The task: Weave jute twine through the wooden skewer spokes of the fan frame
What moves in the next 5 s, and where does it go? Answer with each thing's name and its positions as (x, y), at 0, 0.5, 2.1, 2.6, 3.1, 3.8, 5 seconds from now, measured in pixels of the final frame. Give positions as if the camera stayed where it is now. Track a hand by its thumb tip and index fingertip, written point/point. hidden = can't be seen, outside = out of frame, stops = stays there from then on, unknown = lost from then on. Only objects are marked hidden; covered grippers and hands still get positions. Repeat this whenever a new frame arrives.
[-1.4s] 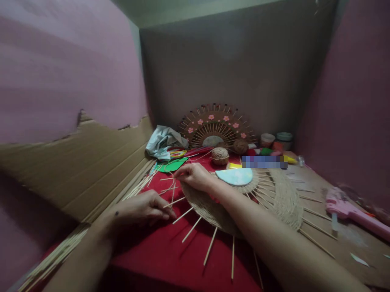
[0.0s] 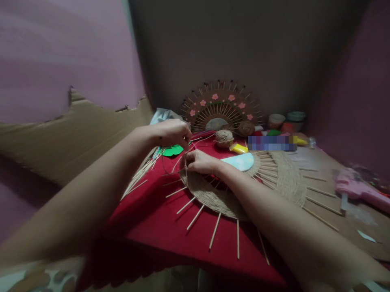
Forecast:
jute twine strand: (186, 154) (177, 157) (196, 145) (197, 148) (196, 147) (217, 176) (216, 200)
left hand: (186, 147)/(184, 147) (181, 145)/(180, 142) (201, 131)/(208, 121) unknown
right hand: (190, 169)/(180, 171) (178, 175)/(183, 177) (186, 168)/(186, 173) (186, 168)/(189, 171) (187, 166)/(189, 168) (215, 200)/(213, 203) (213, 224)/(213, 231)

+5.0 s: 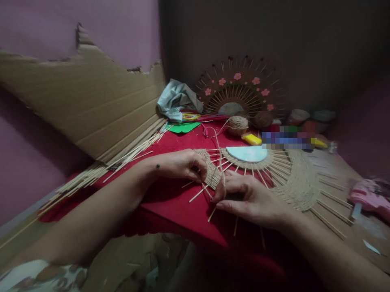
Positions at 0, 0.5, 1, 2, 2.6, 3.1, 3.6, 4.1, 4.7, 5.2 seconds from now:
woven skewer fan frame: (256, 178) (252, 180) (247, 183) (242, 184) (245, 182) (246, 181) (246, 179) (253, 177) (253, 174) (254, 174)
jute twine strand: (223, 182) (211, 188) (202, 198) (203, 205) (206, 201) (202, 199) (224, 182) (240, 190) (243, 192) (257, 206)
left hand: (204, 183)/(205, 187) (201, 183)/(204, 189) (200, 187)/(200, 189) (189, 201)/(187, 198) (193, 197)/(193, 196) (195, 199)/(196, 194) (198, 193)/(203, 189) (214, 181)/(216, 180) (237, 204)/(246, 212) (233, 211)/(233, 216)
right hand: (216, 204)/(215, 210) (201, 218)/(189, 221) (208, 208)/(191, 210) (195, 200)/(196, 200) (198, 196)/(197, 199) (202, 214)/(200, 224) (228, 196)/(239, 205) (246, 207)/(249, 215) (251, 212)/(249, 219) (258, 202)/(257, 198)

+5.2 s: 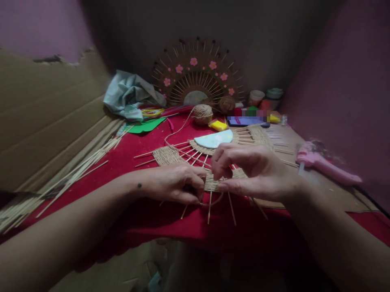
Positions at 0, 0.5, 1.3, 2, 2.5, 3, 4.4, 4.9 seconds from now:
jute twine strand: (216, 195) (207, 198) (210, 223) (226, 191) (237, 171) (249, 172) (267, 181) (263, 166)
left hand: (201, 204)/(202, 209) (201, 203)/(202, 206) (210, 206)/(208, 205) (208, 197)/(207, 202) (208, 195)/(211, 198) (222, 186)/(221, 186) (244, 192)/(243, 193) (238, 188)/(245, 168)
right hand: (216, 191)/(216, 187) (220, 207)/(213, 210) (228, 236)/(216, 242) (240, 191)/(235, 196) (252, 188)/(250, 193) (263, 192)/(257, 197) (281, 188)/(281, 196) (271, 173)/(270, 176)

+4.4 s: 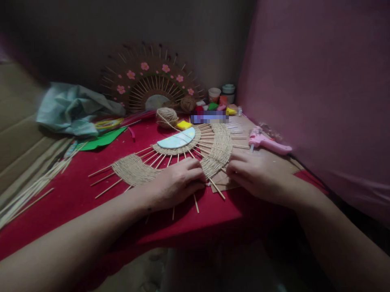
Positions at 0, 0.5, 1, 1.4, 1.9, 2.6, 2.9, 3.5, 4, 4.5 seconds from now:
woven skewer fan frame: (179, 161) (178, 158) (174, 161) (166, 162) stops
jute twine strand: (222, 169) (220, 156) (204, 162) (185, 167) (194, 180) (200, 172) (212, 168) (214, 167) (214, 193) (216, 194)
left hand: (204, 184)/(206, 185) (200, 181)/(204, 161) (176, 183)/(187, 174) (171, 181)/(168, 177) (178, 183)/(168, 176) (195, 188)/(190, 175) (195, 184)/(190, 175) (194, 184)/(189, 175) (199, 182)/(201, 183) (199, 181)/(197, 184)
right hand: (233, 172)/(234, 178) (226, 160)/(227, 163) (212, 171)/(210, 175) (195, 176)/(192, 183) (202, 184)/(200, 189) (207, 184)/(203, 188) (219, 181)/(221, 185) (217, 179)/(220, 185) (223, 195)/(218, 199) (225, 192)/(222, 197)

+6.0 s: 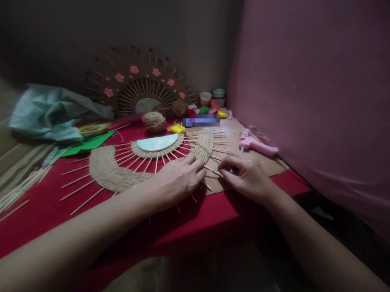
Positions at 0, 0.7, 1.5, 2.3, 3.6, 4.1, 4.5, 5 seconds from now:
woven skewer fan frame: (155, 164) (152, 166) (153, 166) (152, 166) (149, 168) stops
jute twine strand: (218, 170) (217, 155) (213, 163) (219, 168) (209, 60) (236, 151) (231, 162) (227, 180)
left hand: (199, 176)/(200, 176) (191, 185)/(192, 188) (197, 174)/(201, 174) (204, 175)/(206, 174) (204, 184)/(203, 182) (203, 182)/(203, 184) (201, 182)/(205, 182) (200, 179)/(201, 183)
right hand: (224, 170)/(220, 172) (224, 158)/(223, 162) (217, 162)/(216, 166) (226, 168)/(223, 170) outside (248, 141)/(232, 137) (222, 192)/(220, 182) (232, 180)/(232, 184)

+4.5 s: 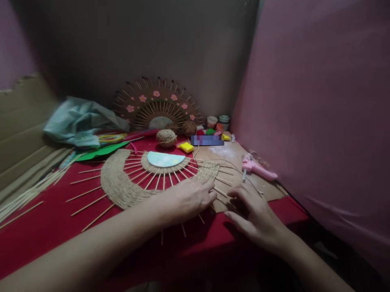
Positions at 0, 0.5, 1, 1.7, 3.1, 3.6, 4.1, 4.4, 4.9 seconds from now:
jute twine strand: (238, 182) (233, 200) (229, 182) (225, 171) (226, 166) (227, 171) (223, 166) (221, 164) (216, 164)
left hand: (209, 199)/(211, 199) (208, 196)/(208, 200) (205, 195)/(207, 201) (203, 196)/(206, 203) (201, 186)/(204, 190) (203, 186)/(205, 191) (203, 188)/(204, 195) (199, 186)/(204, 193) (200, 183)/(206, 190)
right hand: (228, 210)/(227, 201) (238, 200)/(237, 204) (234, 186)/(234, 192) (231, 171)/(230, 174) (231, 169)/(230, 170) (234, 177)/(232, 179) (228, 165)/(227, 167) (222, 163)/(223, 163) (216, 162)/(217, 160)

